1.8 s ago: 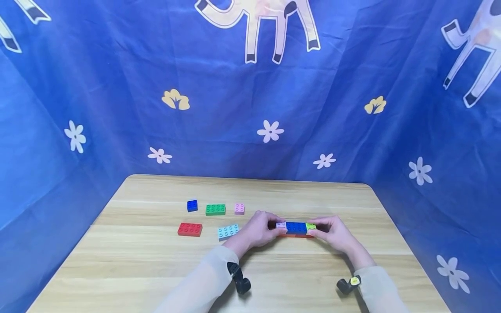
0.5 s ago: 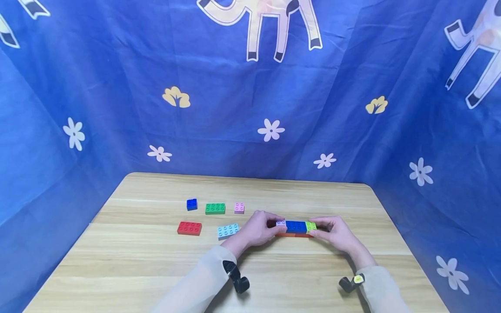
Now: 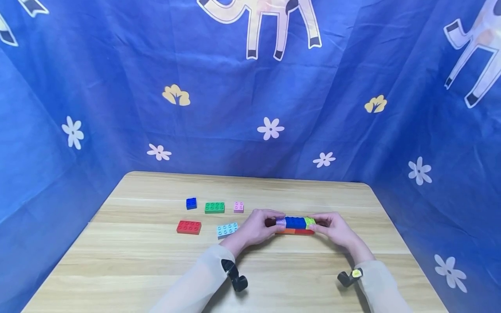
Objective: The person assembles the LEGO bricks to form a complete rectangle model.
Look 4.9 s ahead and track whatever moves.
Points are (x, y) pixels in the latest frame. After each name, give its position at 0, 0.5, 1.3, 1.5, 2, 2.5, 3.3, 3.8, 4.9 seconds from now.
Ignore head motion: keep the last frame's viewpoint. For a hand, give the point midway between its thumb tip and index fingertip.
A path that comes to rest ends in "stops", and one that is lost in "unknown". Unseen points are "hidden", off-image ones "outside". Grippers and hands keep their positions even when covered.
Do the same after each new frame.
left hand: (272, 222) (271, 226) (271, 223) (270, 221) (270, 218) (269, 216) (269, 215) (266, 212) (228, 212)
right hand: (296, 224) (295, 222) (297, 224) (297, 223) (296, 220) (296, 218) (296, 217) (298, 214) (281, 215)

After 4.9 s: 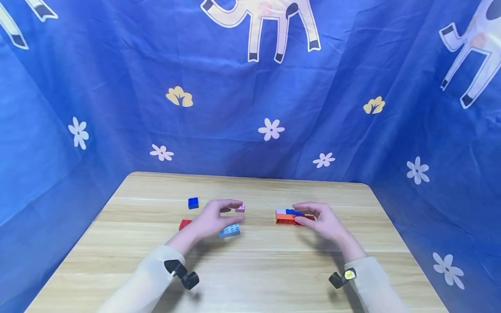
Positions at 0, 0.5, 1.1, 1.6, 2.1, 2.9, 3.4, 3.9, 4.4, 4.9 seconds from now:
red 2x4 brick: (185, 223) (185, 223) (185, 223) (185, 223) (185, 223) (196, 226) (205, 226) (209, 226) stops
left hand: (229, 211) (197, 210) (171, 213) (165, 219) (169, 223) (176, 226) (184, 226) (189, 226) stops
right hand: (281, 214) (267, 218) (249, 219) (234, 224) (225, 225) (220, 228) stops

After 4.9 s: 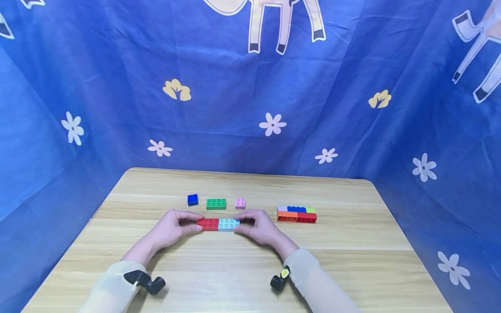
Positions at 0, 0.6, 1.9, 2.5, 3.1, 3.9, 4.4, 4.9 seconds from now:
right hand: (220, 225) (220, 225) (223, 194) (212, 191) (207, 198) (206, 203) (205, 205) (207, 200)

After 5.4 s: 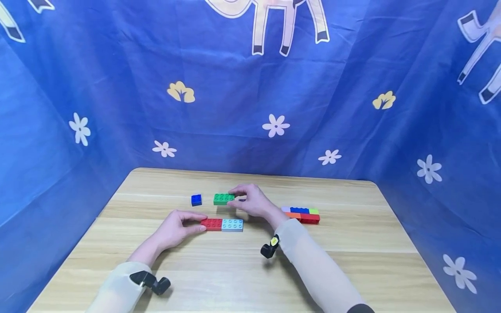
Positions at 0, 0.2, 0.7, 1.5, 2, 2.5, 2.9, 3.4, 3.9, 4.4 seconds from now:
green 2x4 brick: (224, 199) (227, 199) (230, 206) (224, 218) stops
left hand: (192, 224) (192, 224) (192, 224) (192, 224) (192, 224) (192, 223) (198, 218) (201, 220) stops
right hand: (214, 200) (216, 199) (220, 206) (214, 219) (212, 222) stops

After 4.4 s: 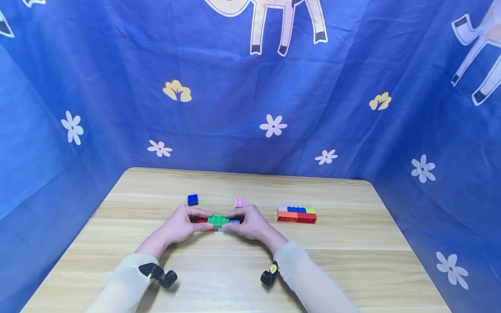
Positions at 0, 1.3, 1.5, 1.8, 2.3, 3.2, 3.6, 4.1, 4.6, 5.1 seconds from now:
right hand: (208, 223) (209, 224) (211, 221) (216, 214) (222, 204) (224, 204) (224, 204) (226, 203) (224, 206) (223, 211)

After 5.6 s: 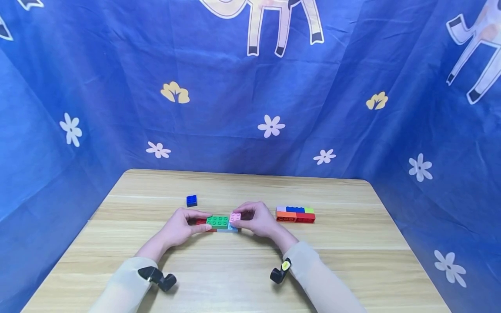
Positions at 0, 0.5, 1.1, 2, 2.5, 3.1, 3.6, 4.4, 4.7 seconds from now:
left hand: (198, 222) (197, 222) (198, 222) (198, 222) (198, 222) (197, 223) (197, 222) (184, 201) (181, 196)

